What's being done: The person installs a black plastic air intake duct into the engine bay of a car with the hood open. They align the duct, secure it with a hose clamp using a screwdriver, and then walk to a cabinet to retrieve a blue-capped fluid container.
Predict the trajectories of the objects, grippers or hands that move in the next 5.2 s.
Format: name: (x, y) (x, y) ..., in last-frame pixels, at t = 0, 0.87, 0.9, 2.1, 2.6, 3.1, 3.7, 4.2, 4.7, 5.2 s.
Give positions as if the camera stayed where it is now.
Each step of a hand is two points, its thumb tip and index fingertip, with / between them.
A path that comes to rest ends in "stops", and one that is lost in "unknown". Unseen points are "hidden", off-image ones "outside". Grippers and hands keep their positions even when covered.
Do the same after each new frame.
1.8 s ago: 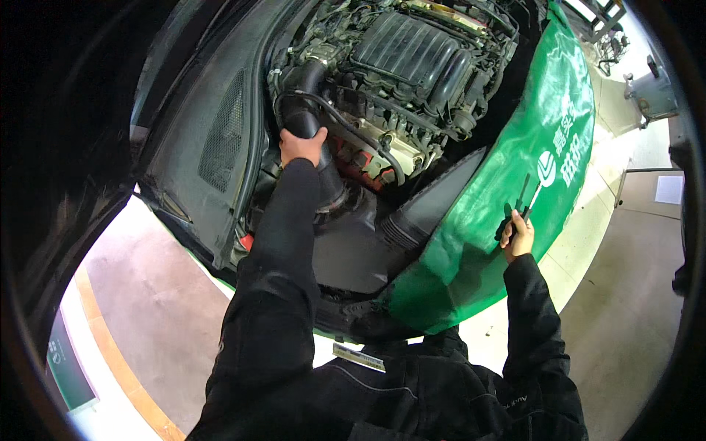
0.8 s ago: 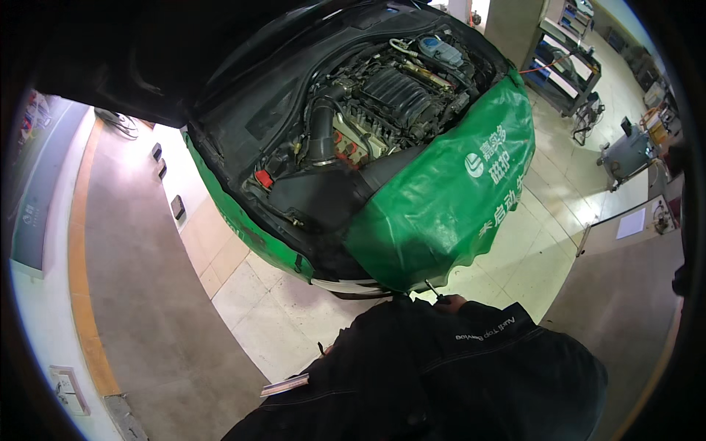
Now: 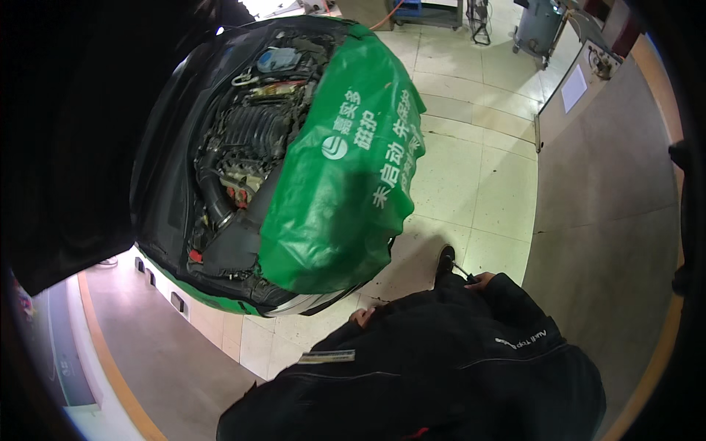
black-handled screwdriver: (469, 277) hidden hidden (513, 68) outside outside outside hidden hidden hidden
left hand: (375, 308)/(368, 317) (393, 171)/(404, 174) (394, 160)/(404, 163) (425, 72)/(423, 77) outside/(425, 2) outside outside (441, 12)/(436, 20) (492, 49)/(496, 58) (466, 73)/(467, 80)
right hand: (464, 289)/(470, 287) (529, 218)/(527, 217) (531, 211)/(529, 211) (508, 69)/(509, 73) outside outside (485, 15)/(486, 20) (479, 24)/(477, 28) (464, 18)/(463, 21) (443, 26)/(441, 29)

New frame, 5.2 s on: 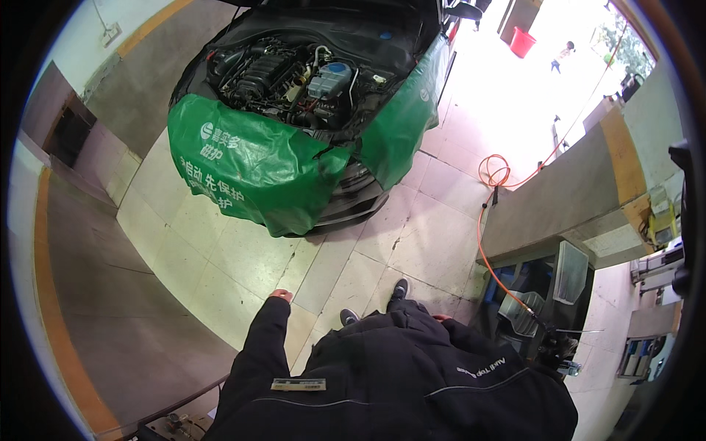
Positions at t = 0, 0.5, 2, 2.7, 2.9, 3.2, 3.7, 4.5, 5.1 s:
blue washer fluid reservoir cap: (385, 35) (385, 35) (385, 35) (385, 35) (385, 35) (385, 35) (385, 35) (386, 38) (401, 38)
left hand: (292, 296)/(288, 295) (316, 343)/(315, 341) (383, 131)/(391, 138) (368, 67)/(365, 79) (368, 67)/(368, 77) (371, 65)/(370, 73) (359, 63)/(358, 73) (378, 96)/(377, 98) (386, 122)/(386, 125)
right hand: (428, 321)/(426, 316) (428, 279)/(423, 272) (366, 66)/(363, 66) (444, 77)/(446, 80) (440, 74)/(450, 78) (440, 74)/(451, 76) (419, 54)/(422, 54) (391, 48)/(393, 44) (414, 40)/(411, 44)

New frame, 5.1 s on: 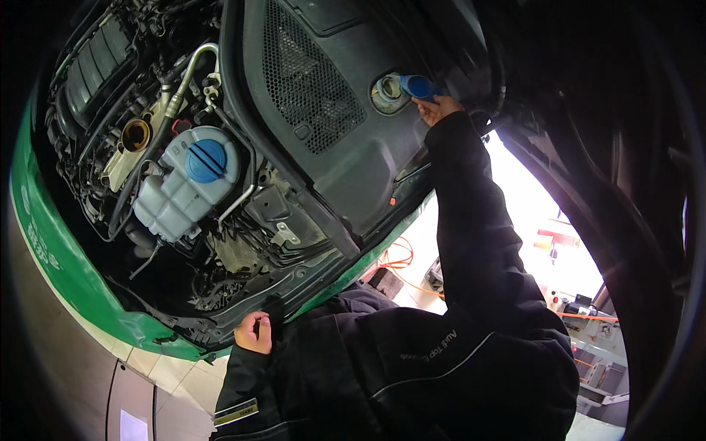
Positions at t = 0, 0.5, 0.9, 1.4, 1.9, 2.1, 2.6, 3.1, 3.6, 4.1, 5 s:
left hand: (265, 318)/(264, 315) (261, 316)/(260, 313) (261, 320)/(260, 316) (268, 353)/(268, 350) (279, 372)/(278, 369) (294, 378)/(291, 375) (276, 384)/(272, 383) (270, 379)/(265, 378) (266, 376)/(260, 375) (273, 380)/(267, 379) (289, 392)/(291, 386)
right hand: (432, 96)/(422, 97) (417, 94)/(420, 97) (374, 94)/(375, 86) (414, 160)/(416, 147) (404, 255)/(400, 246) (375, 234)/(374, 221) (343, 159)/(384, 129) (328, 159)/(374, 140) (347, 156)/(356, 138) (351, 156)/(372, 135) (271, 337)/(264, 328)

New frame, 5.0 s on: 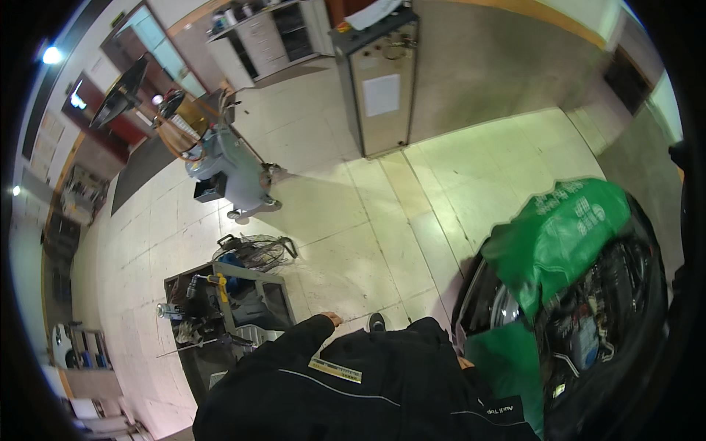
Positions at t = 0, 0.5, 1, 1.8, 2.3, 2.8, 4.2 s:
left hand: (342, 319)/(337, 321) (320, 286)/(314, 291) (299, 191)/(297, 201) (257, 96)/(249, 102) (248, 98)/(242, 103) (227, 81)/(225, 84) (215, 105)/(216, 109)
right hand: (456, 354)/(457, 349) (441, 253)/(438, 257) (399, 155)/(403, 159) (344, 94)/(353, 98) (316, 32)/(320, 28) (258, 15)/(258, 13) unknown

